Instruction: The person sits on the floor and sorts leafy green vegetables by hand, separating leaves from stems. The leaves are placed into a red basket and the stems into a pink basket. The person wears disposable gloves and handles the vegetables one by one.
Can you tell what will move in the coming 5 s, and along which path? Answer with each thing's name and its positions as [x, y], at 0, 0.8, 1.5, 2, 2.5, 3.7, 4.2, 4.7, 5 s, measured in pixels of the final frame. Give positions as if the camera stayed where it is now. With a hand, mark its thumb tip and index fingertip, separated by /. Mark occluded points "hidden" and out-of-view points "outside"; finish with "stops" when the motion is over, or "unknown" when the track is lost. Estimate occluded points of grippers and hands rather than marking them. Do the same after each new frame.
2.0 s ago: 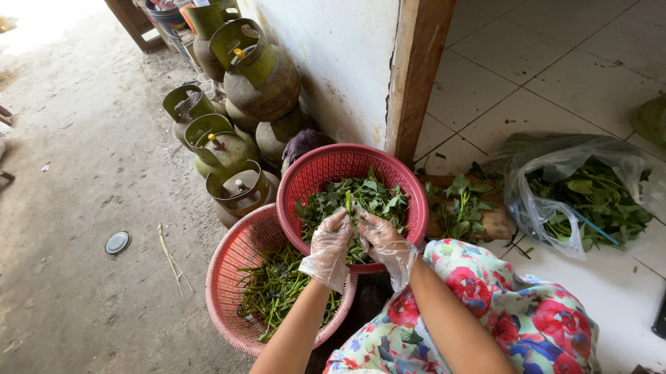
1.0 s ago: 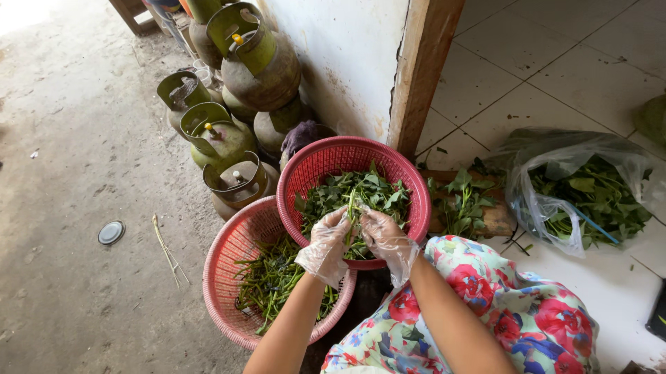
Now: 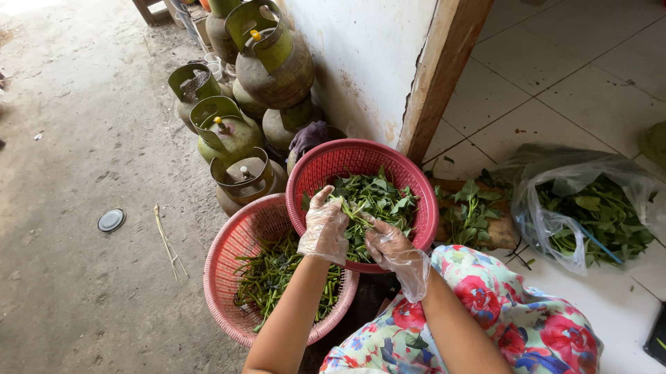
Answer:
short green vegetable stem: [347, 210] [355, 216] [356, 217] [357, 218] [371, 220] [365, 213] [374, 225] hidden hidden
left hand: [339, 199]/[331, 186] [349, 206]/[343, 197] [348, 208]/[345, 204] [349, 211]/[350, 205] [367, 222]/[363, 215] [361, 225]/[360, 220] [372, 238]/[368, 246] [372, 211]/[361, 214] [468, 247]/[455, 248]
right hand: [369, 233]/[360, 219] [365, 233]/[359, 213] [364, 236]/[357, 213] [365, 236]/[358, 215] [374, 223]/[375, 201] [372, 229]/[366, 212] [374, 225]/[371, 225] [394, 235]/[397, 239] [473, 224]/[472, 226]

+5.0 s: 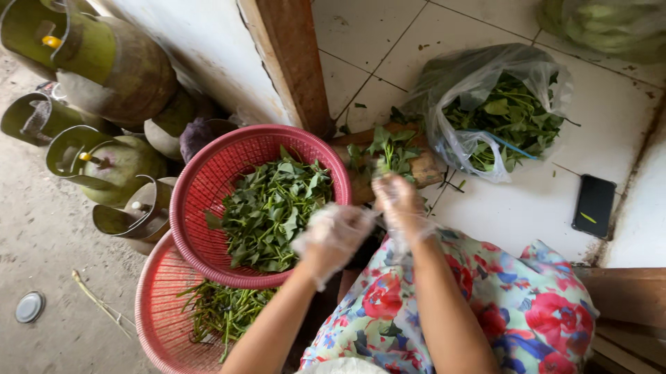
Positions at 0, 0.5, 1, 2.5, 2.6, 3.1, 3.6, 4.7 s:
small dark-bladed knife: hidden [467, 171] [440, 169] [487, 152] [487, 156] [480, 137] [502, 145] [523, 170]
leafy water spinach stalk: [389, 156] [389, 156] [389, 156] [389, 156] [389, 156] [389, 156] [389, 156] [404, 135]
thin bare stem piece: hidden hidden hidden hidden hidden [374, 86] [318, 151] [318, 151]
left hand: [367, 217]/[359, 220] [377, 196]/[378, 196] [387, 168]/[382, 161] [372, 103]/[366, 104] [369, 113]/[363, 113] [374, 98]/[366, 97] [424, 216]/[414, 212] [403, 162]/[400, 161]
right hand: [374, 183]/[376, 184] [467, 179]/[460, 180] [439, 179]/[432, 179] [501, 169]/[495, 159] [499, 168]/[495, 155] [491, 155]/[488, 139] [505, 166]/[502, 158] [531, 191]/[532, 181]

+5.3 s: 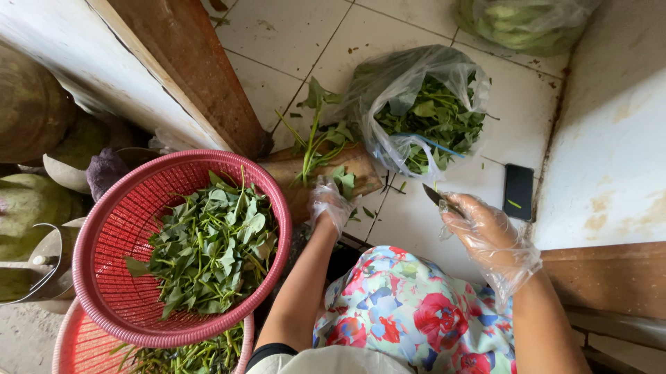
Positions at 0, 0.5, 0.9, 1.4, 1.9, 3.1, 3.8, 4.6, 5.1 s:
small dark-bladed knife: [437, 198] [438, 199] [443, 174] hidden hidden hidden hidden hidden [77, 250]
leafy water spinach stalk: [314, 145] [308, 130] [313, 118] [292, 101] [207, 129] [73, 304] outside [94, 321] outside
left hand: [359, 200]/[332, 170] [311, 168]/[303, 162] [305, 130]/[299, 136] [287, 150]/[289, 147] [190, 184]/[211, 175] outside outside outside [13, 352]/[21, 337]
right hand: [445, 218]/[450, 200] [449, 219]/[452, 198] [448, 195]/[446, 190] [373, 189]/[356, 188] [299, 203]/[297, 240] [161, 232]/[151, 246] outside [151, 233]/[146, 248] [105, 261]/[98, 270]

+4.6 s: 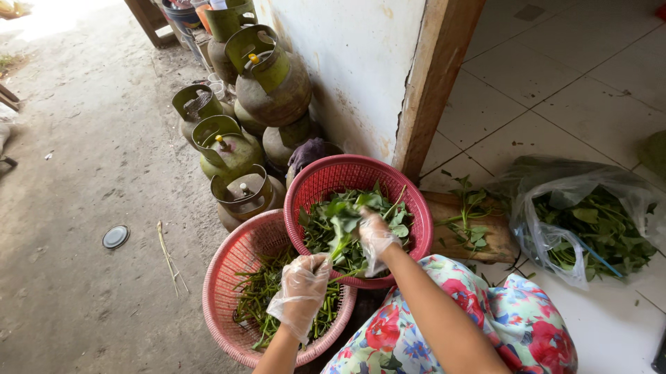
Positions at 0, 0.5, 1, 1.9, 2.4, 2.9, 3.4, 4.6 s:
small dark-bladed knife: hidden [367, 191] [359, 199] [346, 215] [342, 215] [360, 194] [341, 215] [352, 217]
leafy water spinach stalk: [339, 239] [309, 208] [341, 204] [322, 199] [316, 199] [330, 217] [325, 207] [299, 201]
left hand: [330, 260]/[328, 257] [310, 230]/[311, 225] [338, 232]/[342, 228] [326, 227]/[327, 220] [320, 225]/[322, 219] [346, 245]/[331, 220] [342, 226]/[338, 214] [317, 220]/[311, 206]
right hand: [365, 208]/[356, 216] [379, 204]/[366, 208] [368, 213]/[356, 202] [357, 219]/[351, 228] [357, 227]/[344, 221] [364, 208]/[364, 210] [347, 221]/[343, 221] [360, 221]/[353, 224]

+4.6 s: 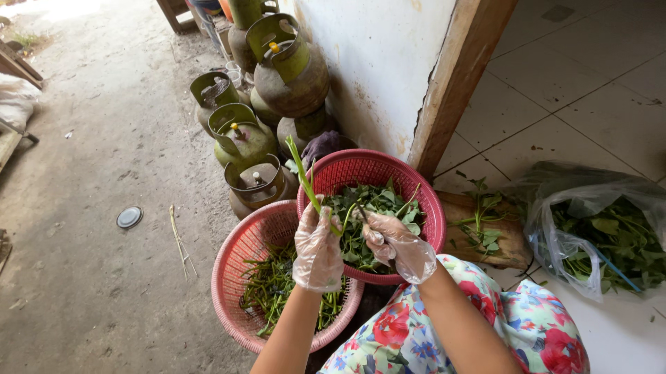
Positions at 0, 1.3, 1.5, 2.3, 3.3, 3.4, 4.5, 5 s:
leafy water spinach stalk: [311, 194] [360, 213] [347, 207] [367, 229] [362, 231] [363, 230] [363, 232] [365, 226]
left hand: [328, 215]/[322, 200] [352, 247]/[350, 234] [348, 241]/[342, 226] [369, 255]/[356, 227] [361, 228]/[359, 211] stops
right hand: [370, 218]/[363, 221] [379, 206]/[376, 207] [373, 216]/[372, 206] [379, 200]/[376, 200] [370, 226]/[367, 211] [374, 219]/[371, 211] [376, 220]/[371, 217] [373, 231]/[368, 219]

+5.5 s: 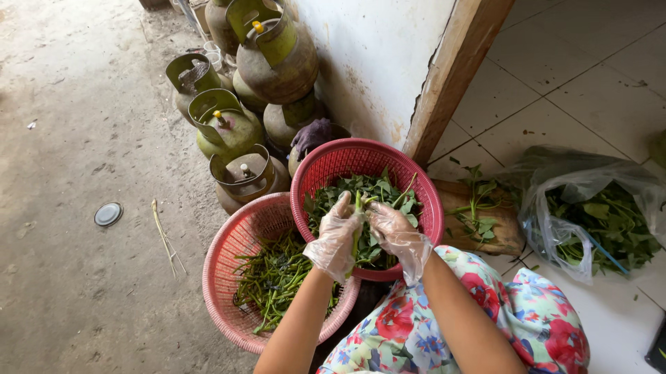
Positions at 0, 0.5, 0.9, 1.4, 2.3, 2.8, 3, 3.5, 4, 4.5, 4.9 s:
left hand: [360, 212]/[352, 195] [352, 210]/[351, 200] [357, 217]/[352, 196] [367, 223]/[365, 204] [366, 217]/[358, 199] [369, 219]/[361, 196] [359, 217]/[352, 192] [359, 214]/[353, 194] [370, 221]/[362, 200] [364, 218]/[359, 199] [365, 220]/[356, 197]

